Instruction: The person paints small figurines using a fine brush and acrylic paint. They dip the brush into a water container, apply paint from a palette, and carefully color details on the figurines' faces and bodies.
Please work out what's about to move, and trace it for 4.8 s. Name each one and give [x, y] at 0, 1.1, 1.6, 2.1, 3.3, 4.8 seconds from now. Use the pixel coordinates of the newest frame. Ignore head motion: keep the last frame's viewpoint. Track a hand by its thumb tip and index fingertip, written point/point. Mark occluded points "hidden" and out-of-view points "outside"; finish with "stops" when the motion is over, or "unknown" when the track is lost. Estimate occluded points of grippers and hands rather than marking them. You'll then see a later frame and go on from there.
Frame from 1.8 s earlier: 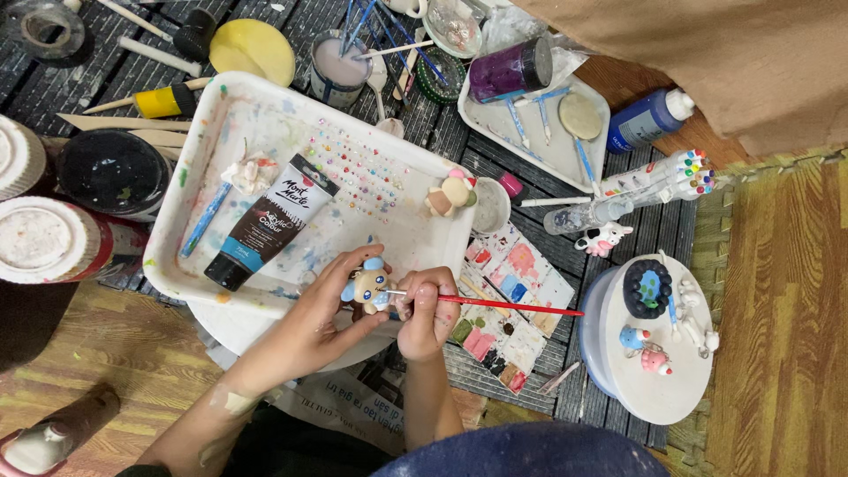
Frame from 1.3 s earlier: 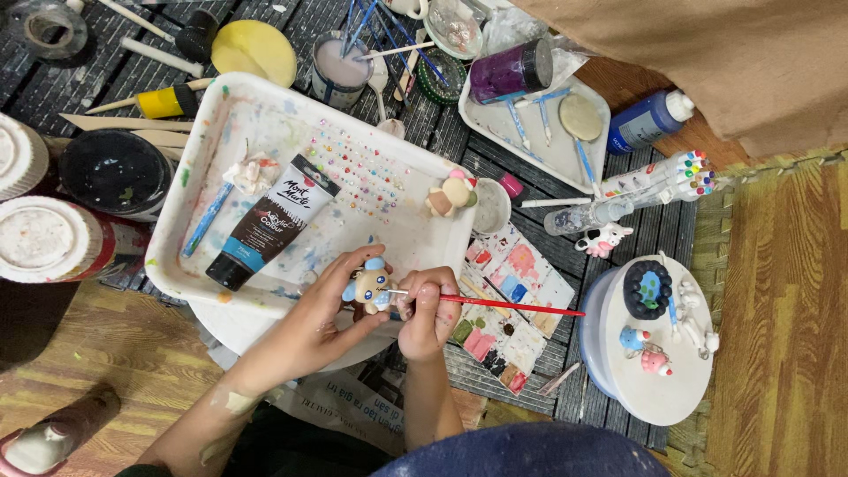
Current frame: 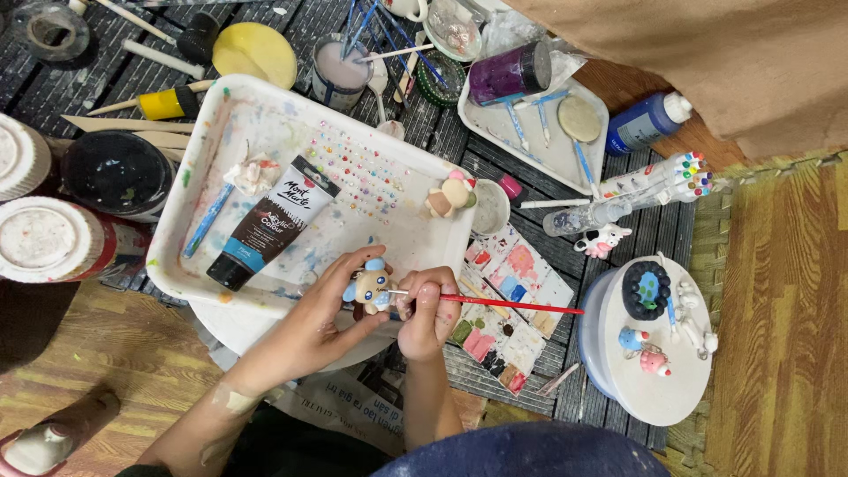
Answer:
blue-eared figurine: [371, 286] [372, 268] [378, 280] [382, 305] [311, 235] [294, 267]
red fine paintbrush: [485, 302] [463, 321] [433, 334] [509, 368] [485, 263] [379, 97]
left hand: [384, 322]/[379, 247] [362, 307]/[355, 235] [368, 304]/[371, 244] [369, 321]/[393, 273] [300, 261]/[308, 206] [295, 291]/[271, 238]
right hand: [432, 286]/[419, 291] [444, 268]/[431, 258] [428, 270]/[409, 266] [519, 334]/[514, 307] [470, 232]/[466, 225] [359, 110]/[372, 113]

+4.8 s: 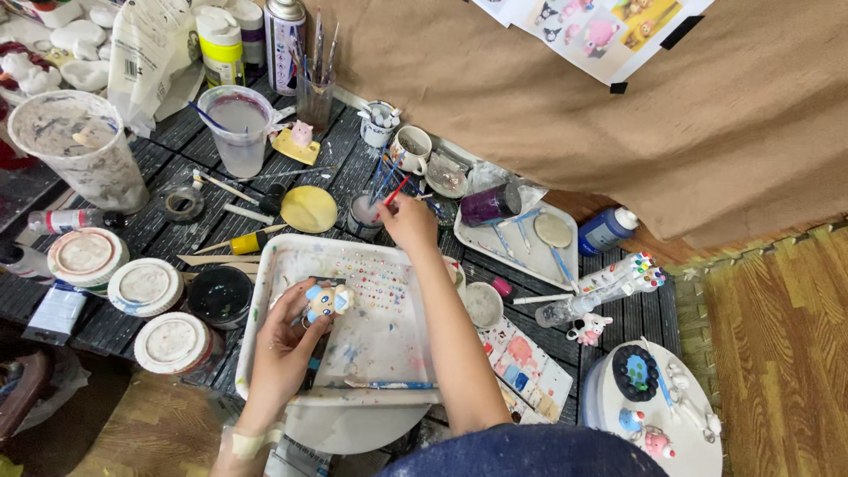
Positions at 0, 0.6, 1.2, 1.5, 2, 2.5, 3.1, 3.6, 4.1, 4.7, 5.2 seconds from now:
blue-eared figurine: [326, 302] [327, 299] [323, 299] [322, 298] [323, 300] [327, 299] [331, 305] [260, 295] [274, 281] [274, 290] [336, 295]
red fine paintbrush: [391, 197] [398, 204] [411, 193] [414, 194] [419, 194] [478, 234] [555, 336] [397, 266] [365, 282] [375, 265] [517, 346]
left hand: [325, 321]/[312, 281] [326, 318]/[312, 278] [323, 318]/[311, 278] [323, 317]/[310, 278] [321, 319]/[310, 279] [322, 318]/[312, 278] [327, 323]/[312, 278] [261, 314]/[234, 279] [277, 297]/[250, 263] [277, 307]/[249, 273] [333, 313]/[317, 269]
right hand: [377, 206]/[386, 209] [378, 211]/[387, 217] [392, 196]/[400, 199] [399, 194]/[405, 196] [412, 194]/[417, 194] [466, 235]/[468, 232] [534, 326]/[536, 326] [398, 268]/[400, 265] [364, 282]/[365, 281] [371, 256]/[367, 261] [520, 352]/[512, 342]

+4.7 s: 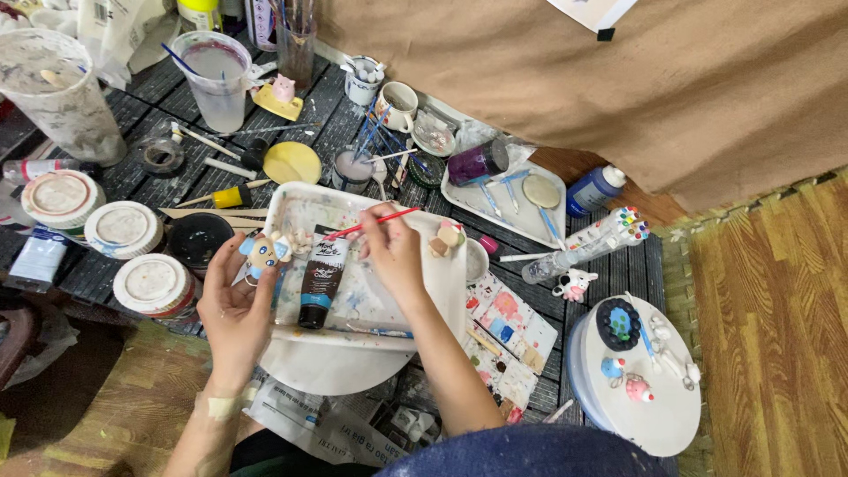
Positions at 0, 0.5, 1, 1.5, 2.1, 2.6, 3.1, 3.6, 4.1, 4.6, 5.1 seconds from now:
blue-eared figurine: [265, 252] [330, 256] [419, 279] [428, 284] [425, 282] [422, 282] [423, 282] [423, 283] [422, 295] [422, 309] [422, 308]
red fine paintbrush: [368, 224] [510, 302] [563, 393] [588, 376] [582, 358] [581, 356] [582, 356] [588, 364] [545, 341] [500, 303] [506, 302]
left hand: [269, 269]/[237, 234] [329, 274]/[309, 229] [412, 295]/[408, 253] [421, 299]/[416, 259] [419, 297]/[415, 257] [417, 297]/[413, 258] [417, 297]/[412, 258] [417, 299]/[412, 259] [413, 310]/[412, 268] [409, 320]/[418, 282] [411, 323]/[419, 281]
right hand: [363, 215]/[359, 221] [512, 308]/[505, 298] [558, 387]/[553, 387] [582, 368]/[581, 370] [570, 353]/[575, 355] [570, 349]/[574, 351] [574, 350]/[576, 353] [590, 356]/[584, 358] [547, 339]/[534, 336] [473, 299]/[468, 303] [469, 300]/[460, 304]

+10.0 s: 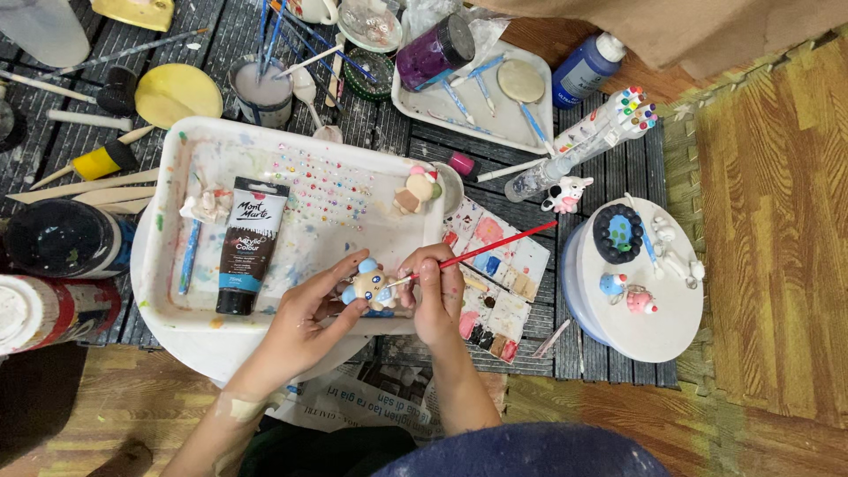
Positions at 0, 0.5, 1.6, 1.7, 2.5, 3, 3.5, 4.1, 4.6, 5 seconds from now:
blue-eared figurine: [371, 285] [371, 286] [366, 295] [370, 295] [394, 278] [442, 275] [451, 285] [438, 284] [407, 280] [393, 282]
red fine paintbrush: [472, 253] [484, 262] [471, 368] [458, 372] [400, 329] [445, 328] [457, 346] [454, 347] [432, 348] [415, 351]
pink and green-eared figurine: [417, 189] [417, 189] [417, 189] [417, 189] [417, 189] [417, 189] [417, 189] [398, 217] [349, 306] [336, 285]
left hand: [363, 307]/[363, 253] [359, 305]/[362, 254] [361, 312]/[366, 263] [362, 311]/[370, 265] [384, 295]/[402, 258] [420, 278]/[426, 265] [384, 258]/[378, 229] [398, 239]/[375, 193] [324, 318]/[359, 277] [315, 301]/[338, 263]
right hand: [431, 262]/[414, 269] [448, 259]/[432, 264] [460, 336]/[449, 327] [453, 324]/[442, 315] [383, 293]/[416, 296] [434, 285]/[468, 303] [440, 300]/[478, 321] [434, 301]/[472, 314] [408, 300]/[444, 310] [391, 301]/[428, 313]

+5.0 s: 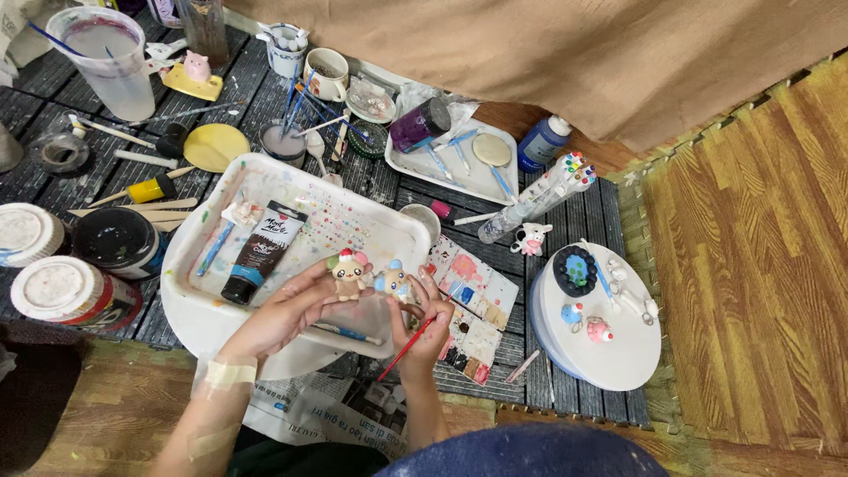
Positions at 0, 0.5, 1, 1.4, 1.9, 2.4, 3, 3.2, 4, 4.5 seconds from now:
blue-eared figurine: [395, 281] [402, 270] [399, 272] [394, 275] [376, 283] [377, 286] [382, 283] [382, 280] [382, 261] [399, 279]
red fine paintbrush: [409, 343] [413, 331] [412, 330] [409, 327] [392, 330] [384, 330] [392, 329] [394, 326] [393, 304] [411, 322]
pink and green-eared figurine: [348, 273] [349, 275] [349, 276] [347, 273] [339, 271] [335, 270] [337, 270] [339, 271] [335, 279] [333, 252]
left hand: [330, 285]/[351, 262] [332, 293]/[351, 256] [330, 281]/[353, 251] [333, 280]/[348, 251] [321, 264]/[340, 240] [315, 258]/[335, 240] [317, 258]/[339, 243] [321, 263]/[341, 248] [325, 266]/[342, 252] [313, 221]/[342, 218]
right hand: [392, 299]/[423, 309] [400, 284]/[425, 296] [396, 283]/[420, 294] [390, 284]/[417, 290] [362, 298]/[393, 285] [356, 304]/[401, 277] [365, 296]/[406, 286] [363, 292]/[410, 282] [362, 274]/[407, 268] [382, 289]/[423, 289]

